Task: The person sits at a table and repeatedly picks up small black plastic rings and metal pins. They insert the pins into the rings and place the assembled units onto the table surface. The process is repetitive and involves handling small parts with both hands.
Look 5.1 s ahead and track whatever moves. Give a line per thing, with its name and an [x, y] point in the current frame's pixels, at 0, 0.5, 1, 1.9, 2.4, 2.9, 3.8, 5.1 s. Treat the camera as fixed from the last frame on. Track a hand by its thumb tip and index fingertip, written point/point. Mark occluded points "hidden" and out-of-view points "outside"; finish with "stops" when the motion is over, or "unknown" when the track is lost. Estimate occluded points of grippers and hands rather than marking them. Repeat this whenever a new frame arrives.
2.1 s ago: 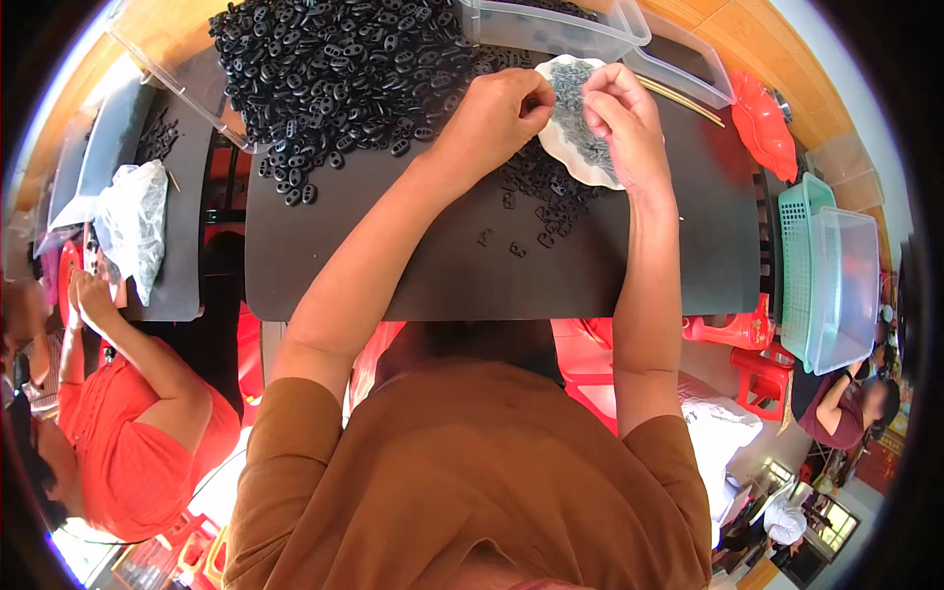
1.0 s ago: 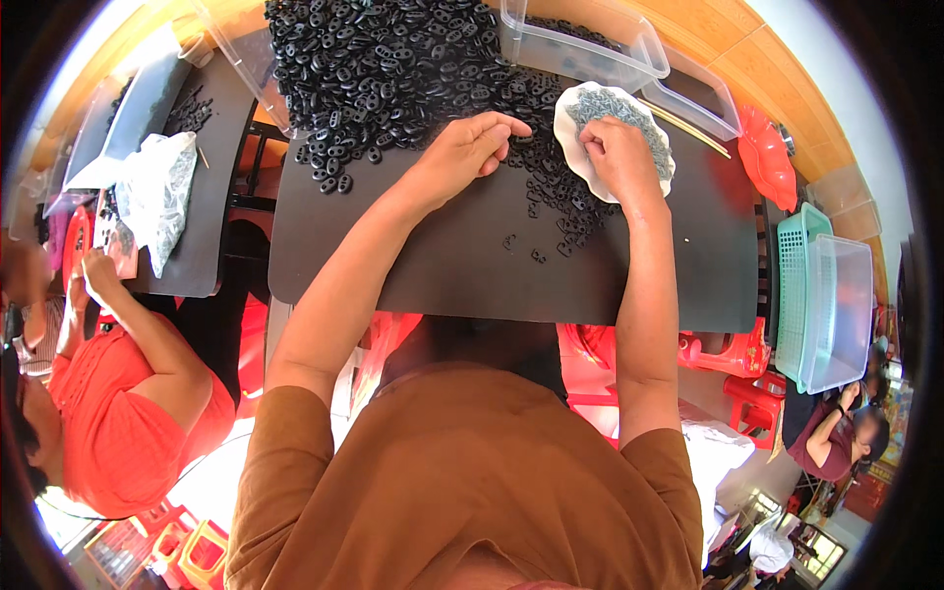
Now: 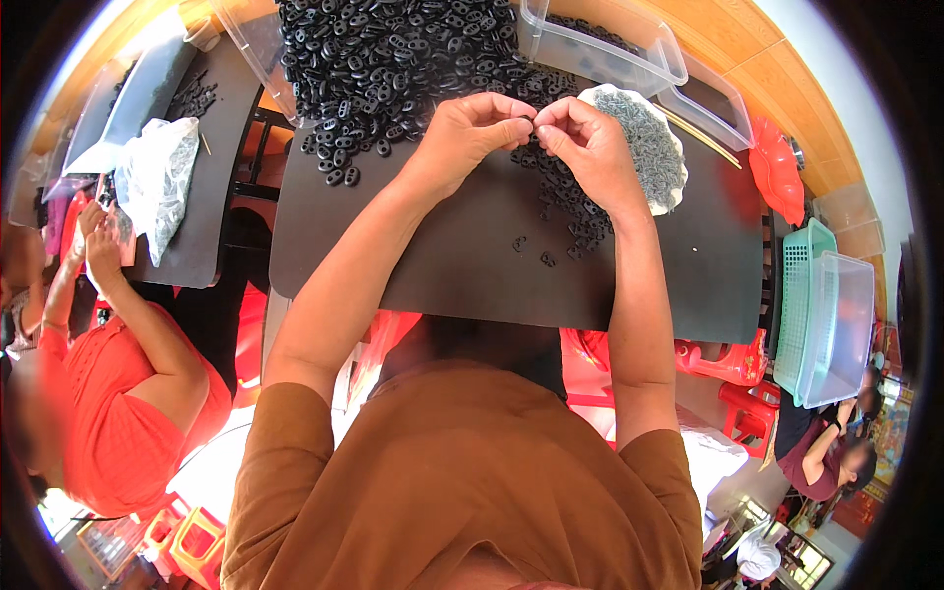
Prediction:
small black plastic insert: [533, 122] [531, 123] [534, 124] [536, 125] [537, 126] [535, 134] [553, 110] [555, 112]
right hand: [540, 130]/[540, 129] [549, 122]/[553, 117] [546, 125]/[551, 120] [546, 120]/[554, 116] [543, 125]/[550, 122] [541, 133]/[541, 128] [560, 107]/[555, 101] [561, 112]/[561, 108]

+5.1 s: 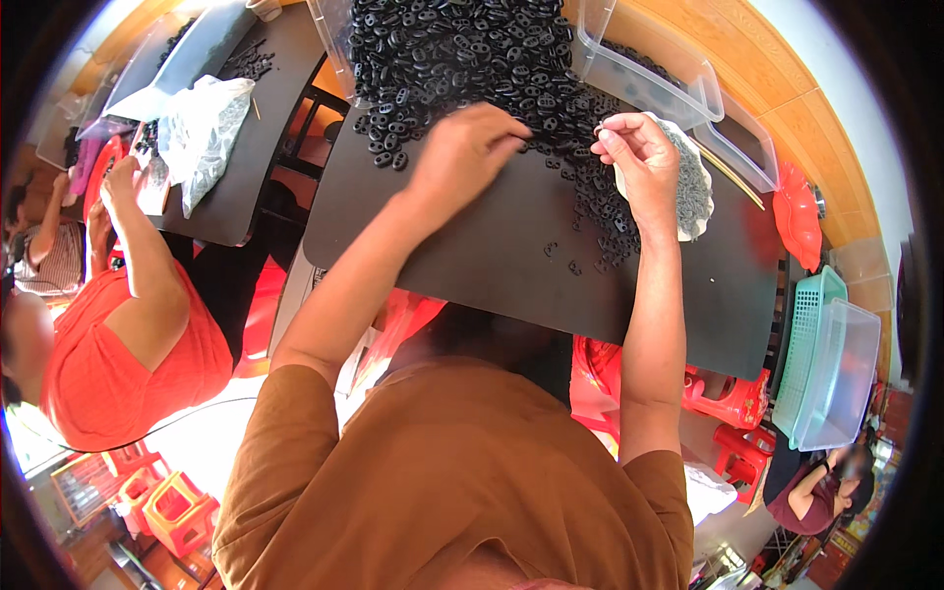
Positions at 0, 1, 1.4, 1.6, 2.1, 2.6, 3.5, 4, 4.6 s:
small black plastic insert: [599, 130] [557, 149] [553, 150] [552, 146] [537, 152] [530, 156] [530, 154] [529, 154] hidden
black oval plastic ring: hidden hidden hidden [521, 147] [520, 136] [518, 146] [519, 143] [524, 145] [499, 165]
left hand: [513, 144]/[521, 130] [472, 145]/[474, 135] [516, 162]/[523, 149] [514, 147]/[521, 142] [509, 136]/[516, 128] [510, 144]/[515, 132] [513, 149]/[520, 128] [514, 149]/[520, 133] [490, 171]/[496, 158]
right hand: [604, 130]/[604, 127] [563, 153]/[560, 144] [560, 153]/[558, 146] [557, 151]/[556, 143] [542, 156]/[542, 143] [536, 162]/[531, 152] [535, 158]/[534, 144] [533, 159]/[538, 145] [496, 176]/[506, 166]

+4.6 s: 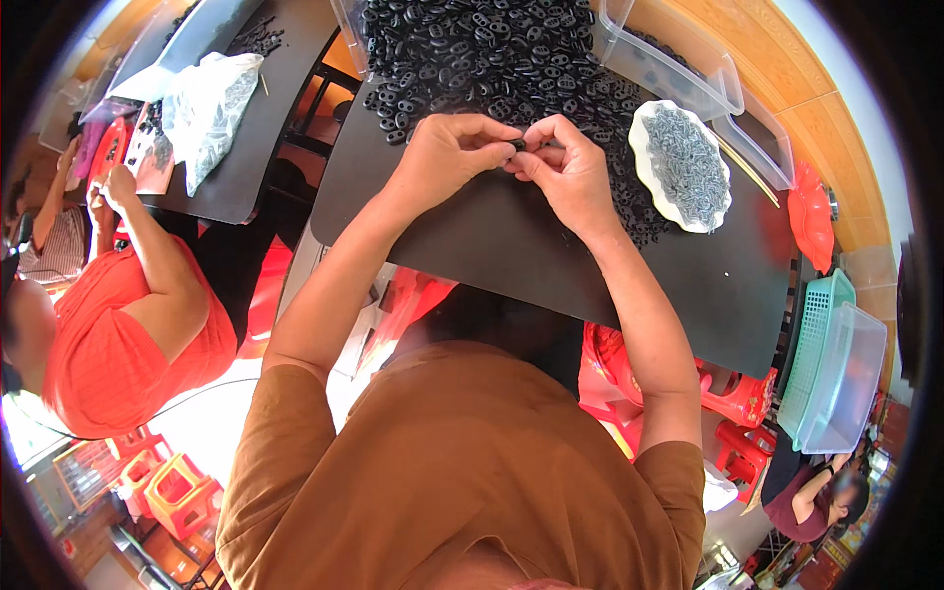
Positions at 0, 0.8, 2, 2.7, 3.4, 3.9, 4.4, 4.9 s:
black oval plastic ring: [518, 145] [503, 172] [503, 175] hidden hidden hidden hidden hidden
small black plastic insert: hidden hidden hidden hidden hidden [554, 173] [564, 157] [573, 141]
left hand: [508, 150]/[515, 138] [488, 173]/[493, 162] [492, 179]/[497, 169] [493, 178]/[500, 165] [530, 179]/[546, 159] [545, 170]/[546, 159] [563, 169]/[564, 162] [570, 137]/[570, 144]
right hand: [515, 155]/[526, 146] [509, 178]/[513, 166] [510, 181]/[516, 174] [667, 51]/[685, 33] [660, 158]/[661, 157] [659, 160]/[659, 160] [667, 150]/[669, 148] [580, 151]/[576, 140]

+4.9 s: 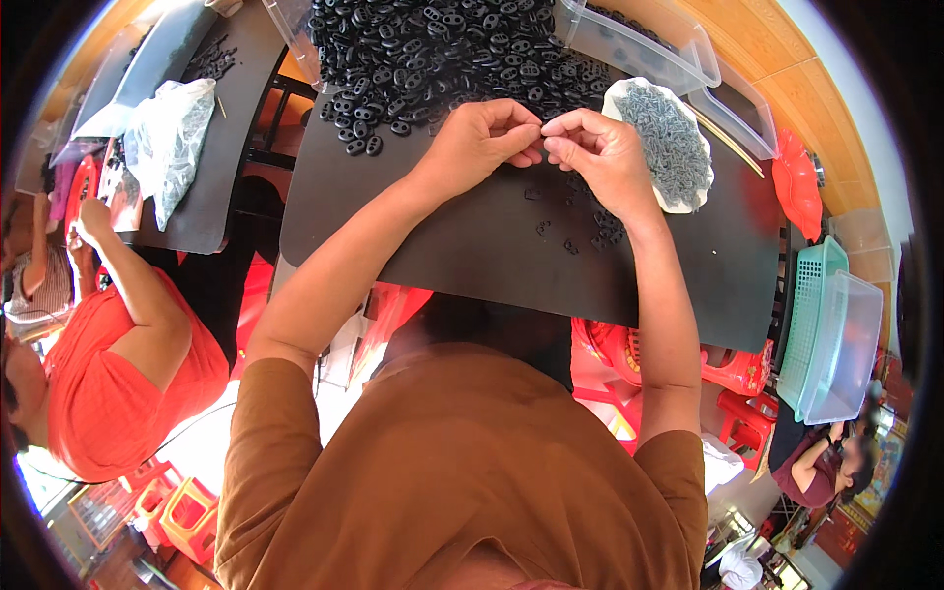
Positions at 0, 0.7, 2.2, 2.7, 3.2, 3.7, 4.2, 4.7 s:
left hand: [537, 127]/[538, 135] [536, 127]/[538, 127] [535, 135]/[534, 132] [537, 133]/[534, 130] [538, 138]/[532, 138] [538, 127]/[535, 128] [537, 124]/[537, 123] [520, 146]/[527, 131]
right hand: [549, 141]/[544, 129] [547, 132]/[545, 122] [552, 136]/[557, 131] [560, 126]/[564, 121] [552, 137]/[557, 136] [552, 129]/[556, 107] [553, 122]/[551, 116] [560, 130]/[556, 121]

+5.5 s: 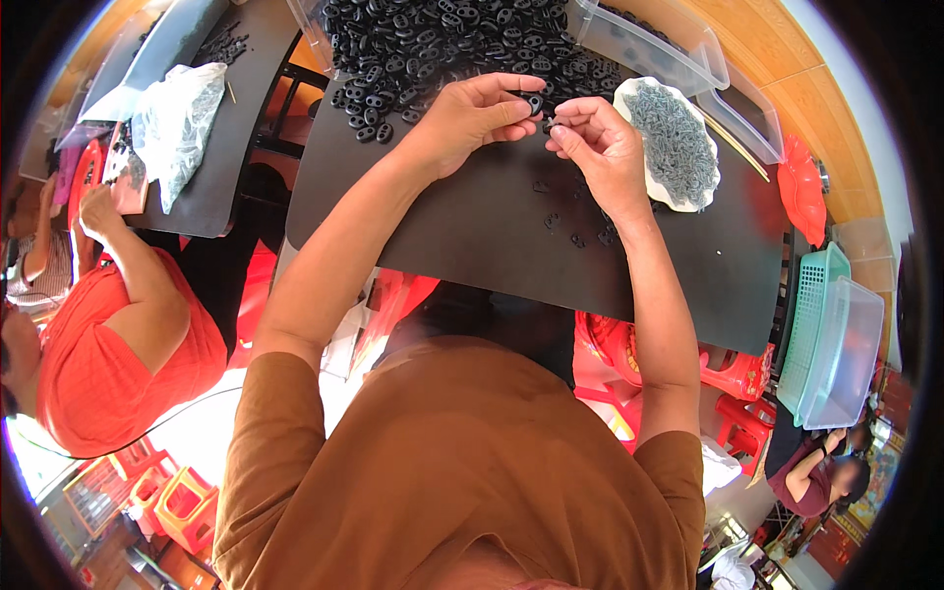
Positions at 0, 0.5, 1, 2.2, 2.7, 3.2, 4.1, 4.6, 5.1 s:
small black plastic insert: [550, 125] [552, 127] [547, 129] [600, 107] [561, 123] [558, 124] [561, 122] [589, 107] [595, 108]
black oval plastic ring: [533, 103] [545, 117] [544, 123] hidden hidden hidden hidden hidden hidden
left hand: [526, 107]/[537, 92] [537, 123]/[545, 112] [539, 122]/[546, 117] [563, 172]/[573, 159] [537, 108]/[548, 88] [533, 105]/[544, 96] [543, 113]/[550, 107] [580, 232]/[593, 216] [576, 156]/[589, 145]
right hand: [557, 128]/[555, 115] [558, 126]/[554, 116] [550, 128]/[550, 119] [602, 108]/[602, 100] [563, 129]/[564, 121] [563, 127]/[562, 119] [566, 121]/[563, 113] [591, 112]/[592, 103] [596, 109]/[598, 101]

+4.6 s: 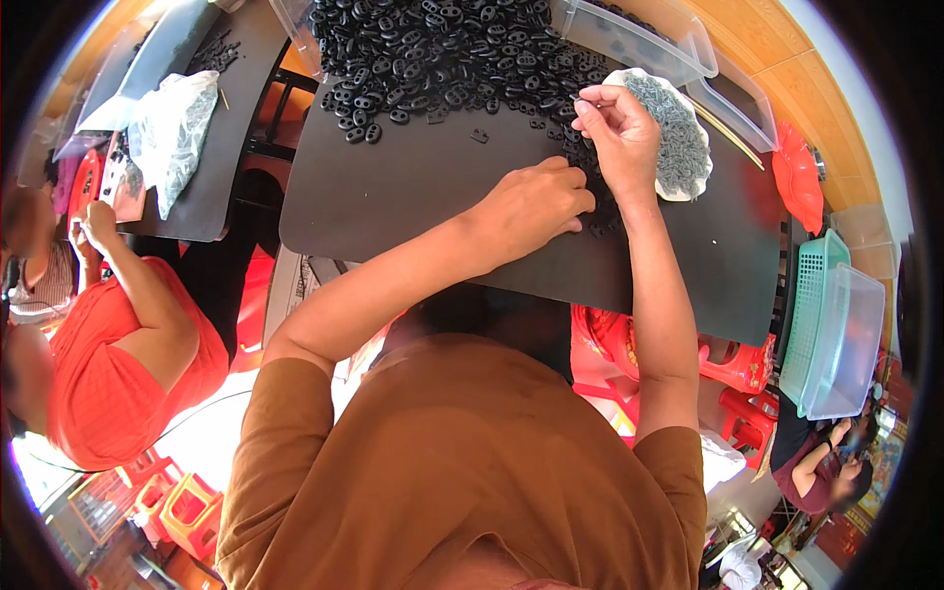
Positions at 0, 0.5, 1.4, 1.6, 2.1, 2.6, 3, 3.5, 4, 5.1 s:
small black plastic insert: [577, 100] [583, 101] [549, 121] [547, 123] hidden hidden hidden hidden hidden hidden
black oval plastic ring: hidden hidden [539, 111] [540, 115] [513, 132] [511, 136] [512, 140] [512, 145] [512, 147] hidden
left hand: [572, 226]/[584, 209] [565, 149]/[578, 138] [529, 116]/[539, 102] [530, 118]/[539, 104] [501, 133]/[507, 121] [497, 135]/[501, 127] [498, 140]/[504, 132] [499, 144]/[501, 140] [500, 146]/[500, 142] [476, 121]/[479, 109]
right hand: [579, 105]/[580, 97] [583, 102]/[585, 94] [554, 123]/[554, 116] [550, 126]/[550, 119] [513, 144]/[526, 129] [507, 147]/[517, 130] [518, 150]/[521, 137] [519, 152]/[524, 145] [518, 154]/[525, 147] [620, 49]/[621, 39]

